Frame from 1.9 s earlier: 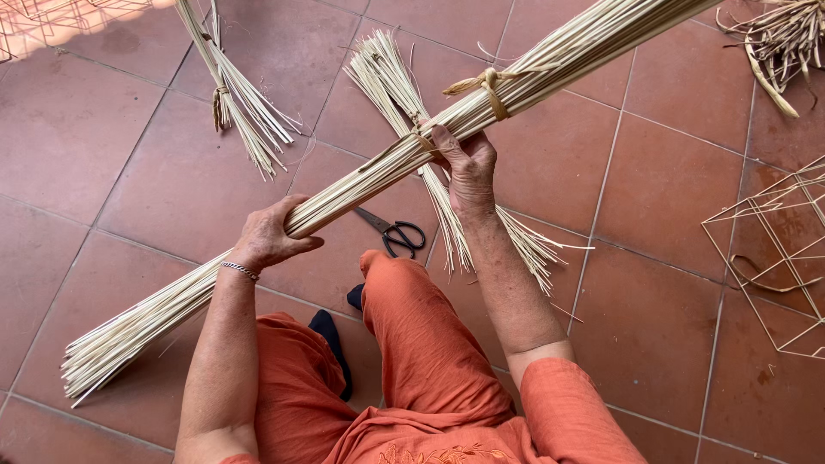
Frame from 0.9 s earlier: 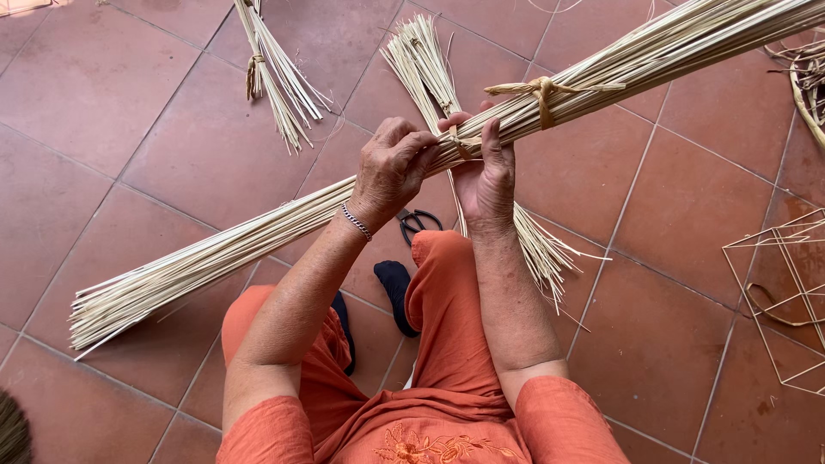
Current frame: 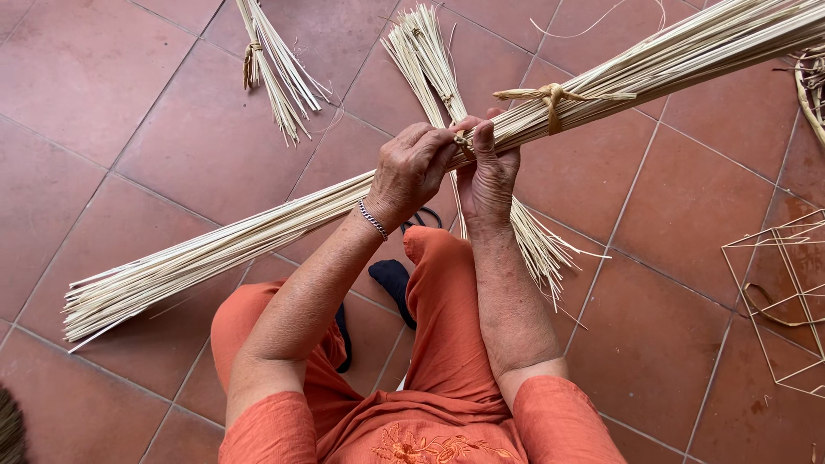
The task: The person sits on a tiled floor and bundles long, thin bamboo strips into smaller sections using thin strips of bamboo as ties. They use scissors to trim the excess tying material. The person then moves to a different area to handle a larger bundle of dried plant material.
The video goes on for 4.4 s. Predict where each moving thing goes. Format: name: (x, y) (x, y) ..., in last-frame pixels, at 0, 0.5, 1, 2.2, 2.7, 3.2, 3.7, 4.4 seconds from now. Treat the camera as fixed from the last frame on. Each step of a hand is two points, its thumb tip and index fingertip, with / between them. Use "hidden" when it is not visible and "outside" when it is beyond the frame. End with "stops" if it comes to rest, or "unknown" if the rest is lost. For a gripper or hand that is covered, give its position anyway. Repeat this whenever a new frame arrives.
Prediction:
long bundle of bamboo strips: (445, 152) (447, 158) (432, 163) stops
thin brown tie strip: (462, 139) (468, 142) (455, 141) (436, 140) (432, 144) (434, 142) (432, 143) (468, 202)
wide tan tie strip: (553, 98) (553, 106) (549, 102) (539, 111) (536, 114) (529, 114) (527, 106) (525, 115)
left hand: (454, 146)/(452, 137) (461, 154)/(457, 135) (444, 128)/(440, 131) (435, 129)/(424, 138) (419, 127)/(422, 129) (422, 136)/(424, 135) (443, 198)/(450, 184) (385, 202)/(381, 164)
right hand: (486, 130)/(489, 112) (483, 128)/(481, 130) (492, 123)/(481, 129) (456, 142)/(467, 125) (453, 141)/(470, 133) (473, 124)/(464, 130) (472, 112)/(457, 115) (458, 131)/(451, 129)

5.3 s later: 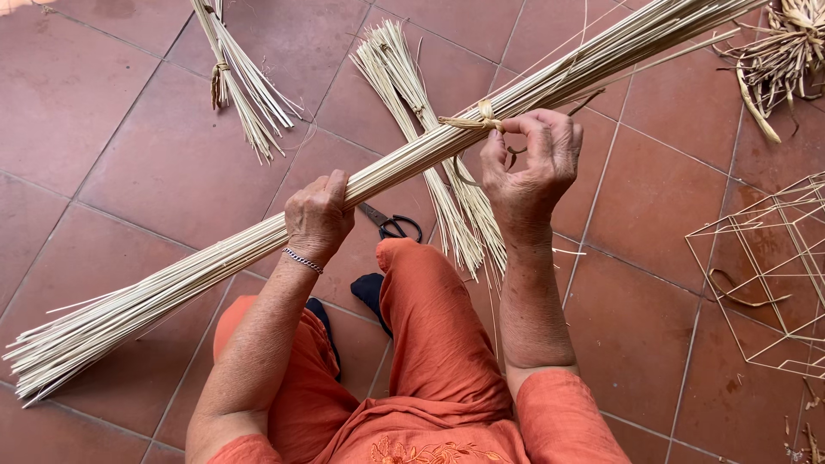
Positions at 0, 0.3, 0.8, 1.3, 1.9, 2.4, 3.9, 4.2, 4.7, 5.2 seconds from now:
wide tan tie strip: (489, 121) (481, 122) (482, 126) (475, 127) (473, 127) (474, 132) (470, 139) (485, 131) (488, 131) (472, 145)
right hand: (501, 133)/(506, 126) (499, 140)/(501, 125) (506, 128)/(504, 127) (479, 136)/(484, 122) (489, 131)/(481, 120) (491, 138)/(491, 118) (485, 153)/(494, 143) (506, 142)/(512, 133) (490, 143)/(504, 138) (481, 159)/(479, 158)

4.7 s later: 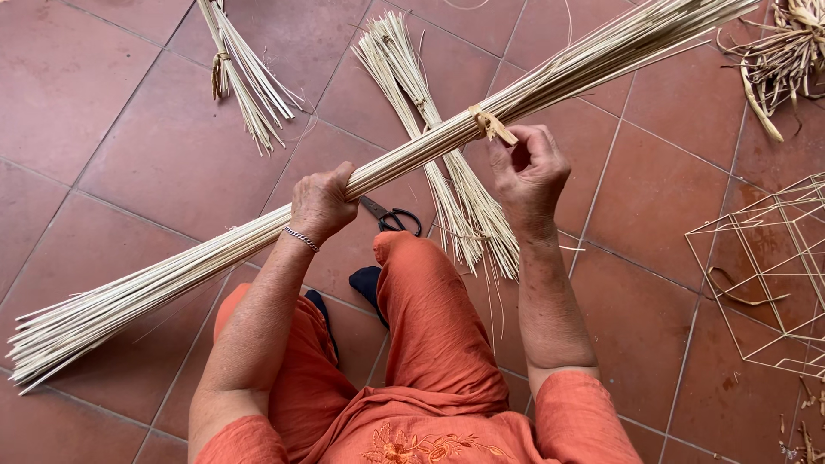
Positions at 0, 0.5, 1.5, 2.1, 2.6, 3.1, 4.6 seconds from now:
long bundle of bamboo strips: (393, 164) (386, 161) (390, 161) (392, 164) (394, 170) (381, 152) (203, 174)
wide tan tie strip: (489, 124) (472, 137) (480, 128) (474, 132) (482, 144) (569, 172) (575, 187)
left hand: (355, 190)/(351, 186) (347, 179)/(340, 181) (347, 189)/(345, 186) (351, 193)/(347, 186) (367, 205)/(356, 189) (362, 185)/(346, 175) (217, 310)/(207, 303)
right hand: (490, 136)/(505, 131) (482, 152)/(479, 151) (495, 152)/(498, 154) (485, 160)/(490, 159) (496, 182)/(496, 164) (554, 186)/(594, 169) (148, 3)/(161, 43)

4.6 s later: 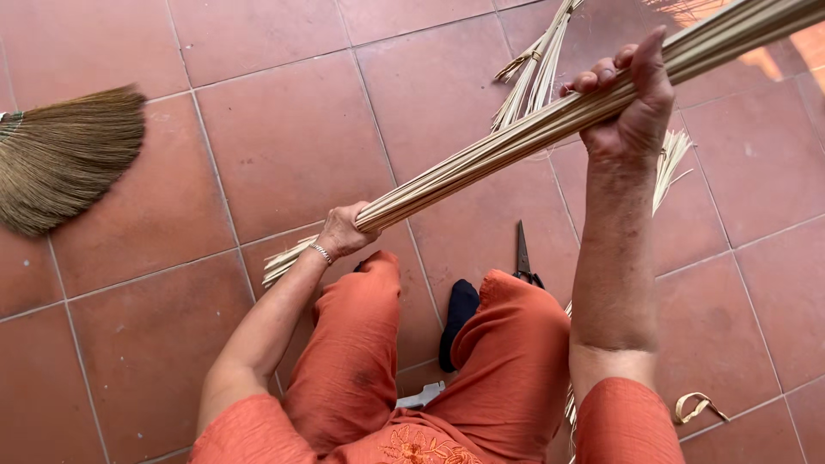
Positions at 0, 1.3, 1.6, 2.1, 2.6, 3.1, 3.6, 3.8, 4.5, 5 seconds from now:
long bundle of bamboo strips: (503, 148) (351, 118) (396, 90) (460, 97) (470, 88) (476, 64) (483, 93) (472, 84) (448, 71) (446, 83)
left hand: (377, 227)/(374, 215) (318, 221)/(310, 206) (404, 119)/(388, 91) (474, 111)/(461, 90) (477, 108)/(463, 100) (490, 78)/(475, 69) (478, 60)/(474, 60) (462, 44)/(460, 43) (409, 22)/(410, 27) (385, 7)/(386, 9)
right hand: (670, 36)/(629, 62) (364, 93)/(387, 68) (399, 38)/(435, 16) (482, 75)/(478, 90) (456, 112)/(451, 119) (491, 87)/(468, 99) (492, 106)/(490, 117) (488, 105)/(486, 117) (483, 92)/(484, 96) (514, 100)/(514, 103)

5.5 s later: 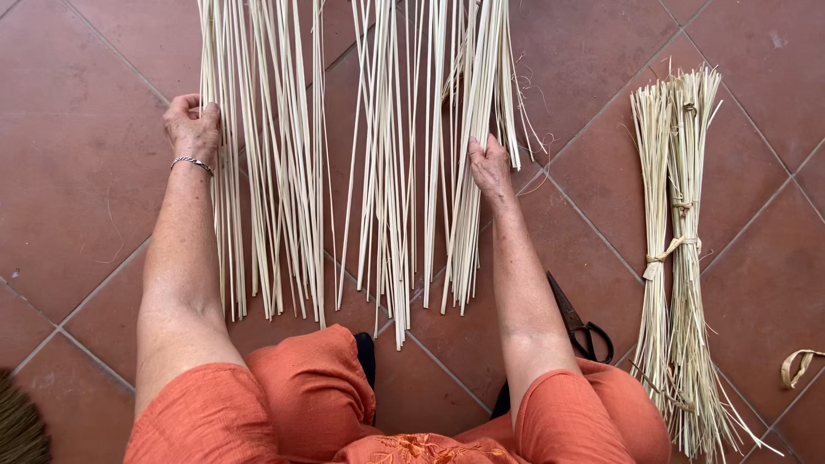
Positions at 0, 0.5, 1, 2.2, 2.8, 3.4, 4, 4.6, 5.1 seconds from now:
long bundle of bamboo strips: (367, 135) (350, 123) (366, 124) (387, 128) (372, 132) stops
thick bundle of short bamboo strips: (686, 242) (686, 242) (686, 242) (686, 242) (686, 242) (686, 242) (711, 311) (735, 230) (633, 167)
left hand: (212, 104)/(205, 100) (208, 101)/(197, 107) (294, 120)/(277, 111) (320, 146)/(304, 103) (360, 159)/(355, 122) (411, 195)/(413, 167) (475, 213)/(486, 187) (576, 210)/(602, 153) (589, 241)/(583, 236)
right hand: (470, 133)/(476, 148) (469, 143)/(472, 137) (469, 143)/(478, 127) (493, 149)/(496, 134) (631, 157)/(646, 134) (632, 334)/(702, 311) (701, 307)/(721, 313) outside (791, 228)/(779, 191)

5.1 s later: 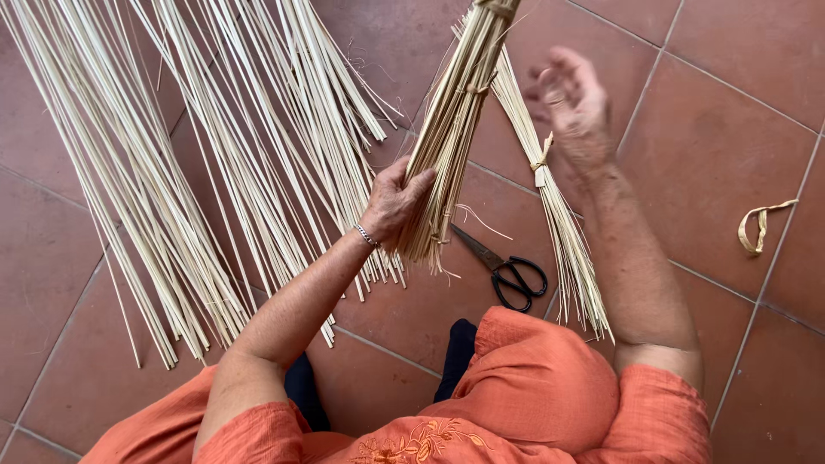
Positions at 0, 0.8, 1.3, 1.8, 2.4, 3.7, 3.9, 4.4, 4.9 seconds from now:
thick bundle of short bamboo strips: (462, 97) (435, 116) (450, 121) (456, 125) (428, 132) (444, 148) (432, 144) (418, 138) (407, 134)
small tied bundle of bamboo strips: hidden hidden hidden hidden hidden (488, 142) (513, 126) (543, 114) (595, 85)
left hand: (430, 174)/(431, 173) (428, 98)/(409, 95) (417, 105)/(413, 98) (408, 108)/(414, 103) (449, 179)/(436, 170) (465, 168)/(458, 166) (453, 165)/(443, 167) (434, 170)/(428, 171) (415, 165)/(414, 166)
right hand: (550, 82)/(554, 58) (428, 117)/(431, 93) (445, 124)/(443, 110) (452, 129)/(455, 107) (488, 130)/(496, 117) (502, 182)/(496, 185) (520, 170)/(515, 173) (554, 153)/(555, 154) (591, 133)/(603, 132)

